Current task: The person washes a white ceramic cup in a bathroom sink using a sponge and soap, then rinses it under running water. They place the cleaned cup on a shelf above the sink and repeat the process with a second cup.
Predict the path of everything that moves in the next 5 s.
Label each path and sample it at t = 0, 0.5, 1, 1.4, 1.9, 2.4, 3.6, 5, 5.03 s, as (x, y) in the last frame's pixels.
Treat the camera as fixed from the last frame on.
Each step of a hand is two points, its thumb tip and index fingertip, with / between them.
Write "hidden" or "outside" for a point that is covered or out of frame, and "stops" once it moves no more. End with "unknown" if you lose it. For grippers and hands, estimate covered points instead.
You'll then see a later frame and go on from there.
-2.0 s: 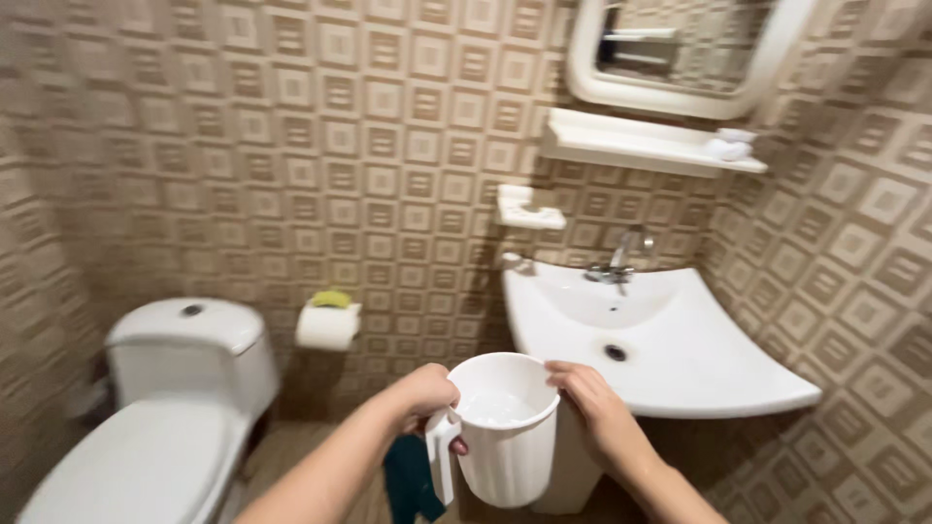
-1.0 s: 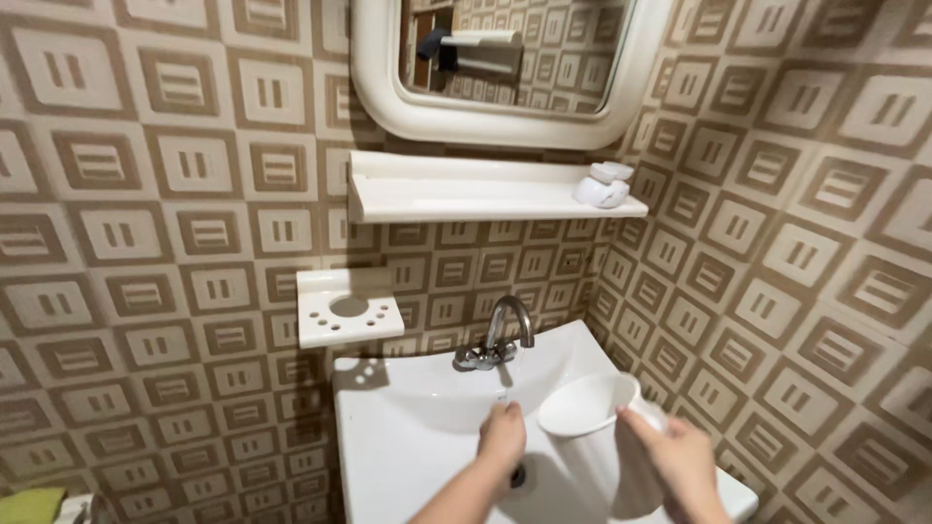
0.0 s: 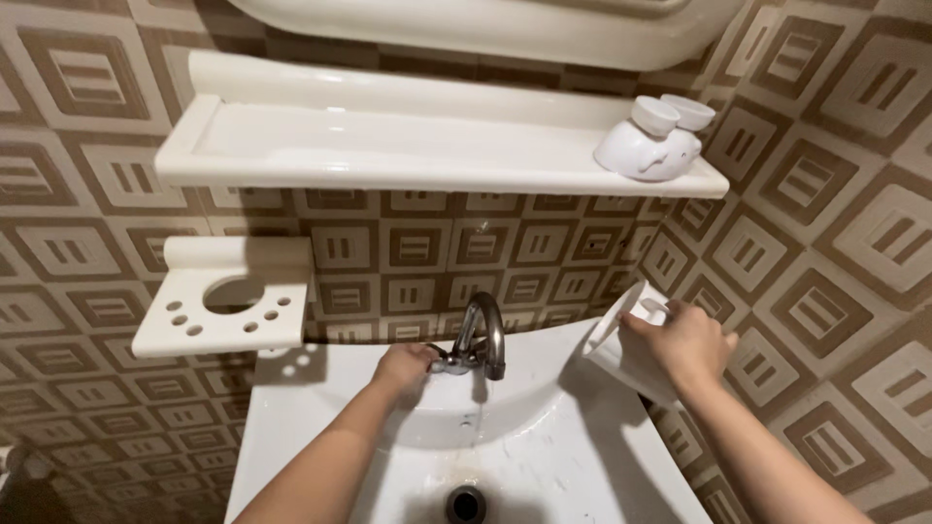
white plastic mug with handle: (635, 346) (563, 415) outside outside outside outside (488, 435) (508, 505) (508, 505)
left hand: (432, 353)/(437, 361) (348, 477)/(351, 480) outside outside outside outside (435, 366)/(440, 362) (487, 410)/(509, 415) (489, 409)/(511, 415)
right hand: (625, 318)/(662, 322) (565, 388)/(595, 383) (377, 513)/(424, 484) outside outside outside (550, 440)/(536, 453) (495, 417)/(486, 418) (492, 421)/(482, 421)

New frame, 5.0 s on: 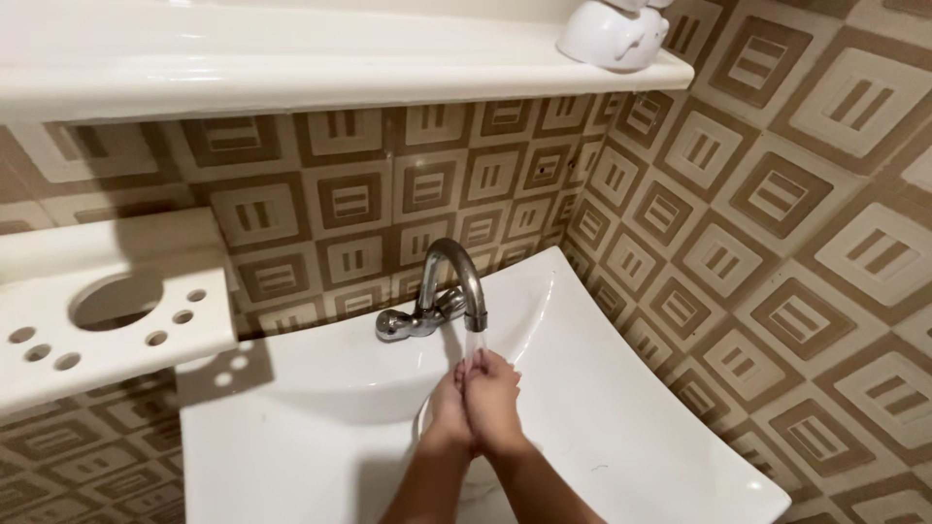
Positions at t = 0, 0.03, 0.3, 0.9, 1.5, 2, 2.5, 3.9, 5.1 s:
white plastic mug with handle: (425, 422) (425, 422) (425, 422) (425, 422) (425, 422) (425, 422) (425, 422) (524, 422) outside
left hand: (459, 362)/(483, 361) (461, 360)/(486, 361) (461, 352)/(492, 355) (466, 380)/(479, 379) (470, 403)/(481, 405) (485, 409)/(484, 409) (443, 350)/(425, 332) (423, 319)/(404, 311) outside
right hand: (473, 368)/(463, 370) (471, 372)/(460, 374) (465, 383)/(458, 369) (484, 401)/(478, 392) (483, 396)/(470, 393) (484, 380)/(472, 386) (474, 363)/(465, 383) (584, 420)/(569, 388) outside

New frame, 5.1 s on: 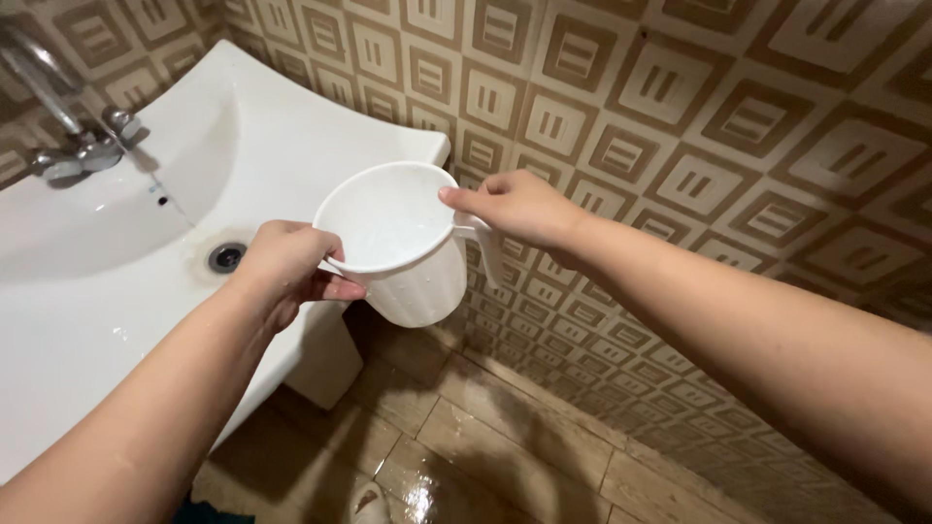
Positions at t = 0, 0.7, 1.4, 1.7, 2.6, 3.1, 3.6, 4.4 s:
white plastic mug with handle: (399, 242) (390, 287) (342, 265) (337, 253) (419, 222) (423, 129) (377, 99) outside
left hand: (334, 249)/(341, 252) (307, 330)/(306, 297) (333, 294)/(321, 260) (347, 290)/(347, 247) (328, 246)/(330, 245) (266, 210)/(270, 221) (175, 181)/(183, 189) (45, 190)/(57, 196)
right hand: (446, 195)/(471, 226) (426, 262)/(436, 276) (375, 240)/(407, 261) (371, 233)/(400, 249) (442, 176)/(468, 209) (443, 94)/(478, 132) (378, 45)/(429, 64) outside

